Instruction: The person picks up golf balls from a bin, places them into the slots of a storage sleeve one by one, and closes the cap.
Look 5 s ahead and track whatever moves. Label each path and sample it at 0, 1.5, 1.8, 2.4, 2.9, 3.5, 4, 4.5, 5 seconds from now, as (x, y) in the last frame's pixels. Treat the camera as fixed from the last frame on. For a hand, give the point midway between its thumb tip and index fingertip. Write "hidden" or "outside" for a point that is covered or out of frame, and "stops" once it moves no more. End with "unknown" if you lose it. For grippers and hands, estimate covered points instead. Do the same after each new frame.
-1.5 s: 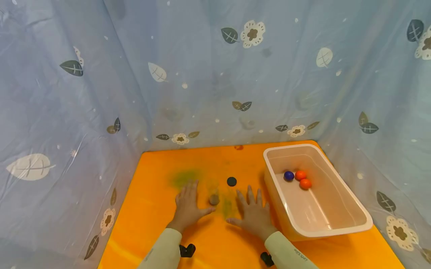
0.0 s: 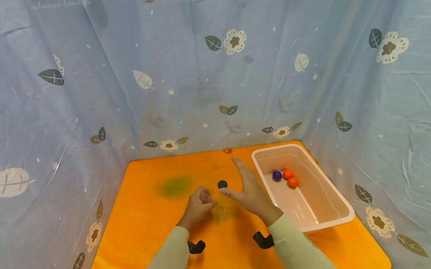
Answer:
clear plastic storage sleeve: (205, 200) (214, 210) (212, 210) stops
blue golf ball: (277, 176) (277, 176) (277, 176) (277, 176) (271, 174) (271, 173) (272, 166) (266, 156) (251, 157)
left hand: (214, 200) (223, 216) (221, 216) stops
right hand: (228, 174) (274, 148) (276, 158) (275, 168) (271, 176) (272, 176) (272, 166) (266, 155) (250, 155)

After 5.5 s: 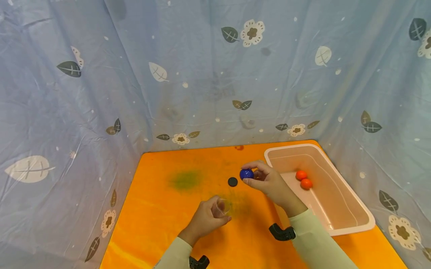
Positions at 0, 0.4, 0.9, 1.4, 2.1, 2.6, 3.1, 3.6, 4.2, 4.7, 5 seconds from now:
blue golf ball: (246, 175) (234, 195) (230, 202) hidden hidden hidden hidden hidden hidden hidden hidden
right hand: (244, 175) (233, 196) (228, 204) (229, 203) (234, 189) (247, 171) (265, 156) (278, 146) (292, 149) (294, 157) (296, 163)

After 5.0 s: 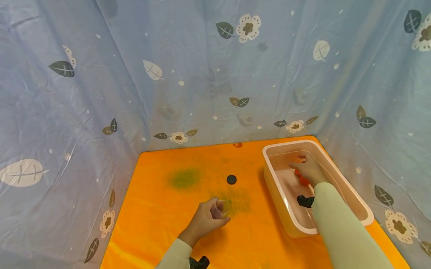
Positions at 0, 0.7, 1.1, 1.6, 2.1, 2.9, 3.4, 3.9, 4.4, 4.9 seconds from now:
orange golf ball: (304, 181) hidden hidden hidden (296, 171) (297, 163) (295, 150) (279, 140) (253, 153) (228, 184)
right hand: (296, 160) (298, 169) (298, 169) (295, 174) (292, 175) (297, 164) (292, 148) (276, 139) (250, 155) (224, 186)

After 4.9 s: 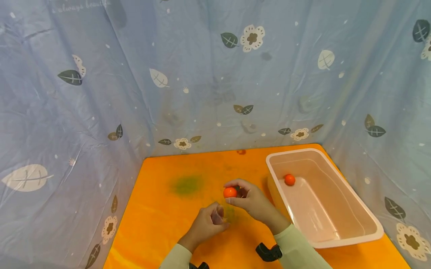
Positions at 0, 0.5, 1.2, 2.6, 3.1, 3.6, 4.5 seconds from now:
clear plastic storage sleeve: (218, 217) (217, 216) (218, 218) (216, 221) (214, 221) (212, 221) (207, 222)
orange golf ball: (230, 194) (224, 208) (216, 221) (214, 224) (212, 224) (210, 224) (205, 225)
left hand: (227, 223) (230, 220) (228, 224) (225, 229) (224, 228) (222, 228) (217, 227)
right hand: (226, 194) (221, 211) (232, 195) (286, 155) (291, 158) (295, 165) (290, 184)

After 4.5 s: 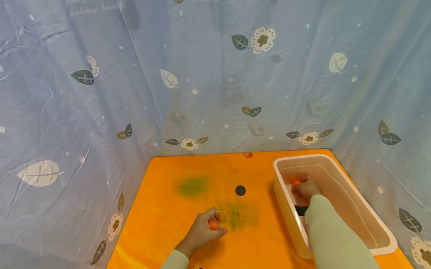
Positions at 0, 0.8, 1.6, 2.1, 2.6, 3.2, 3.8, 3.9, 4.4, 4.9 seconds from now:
orange golf ball: (297, 185) (298, 185) (303, 171) (297, 161) (285, 156) (264, 168) (244, 187) (242, 191) (234, 204) (229, 213)
right hand: (299, 187) (298, 188) (303, 171) (295, 158) (283, 154) (262, 167) (241, 187) (239, 191) (231, 205) (227, 214)

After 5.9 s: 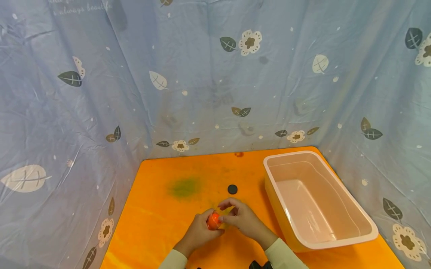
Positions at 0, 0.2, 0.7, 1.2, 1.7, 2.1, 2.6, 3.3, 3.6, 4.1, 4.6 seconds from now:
black round cap: (232, 189) (232, 189) (232, 189) (232, 189) (232, 189) (232, 189) (233, 186) (234, 188) (233, 190) (225, 192) (221, 208)
right hand: (219, 214) (223, 212) (236, 210) (246, 205) (241, 194) (236, 188) (231, 187) (232, 188) (230, 191) (223, 193) (220, 209)

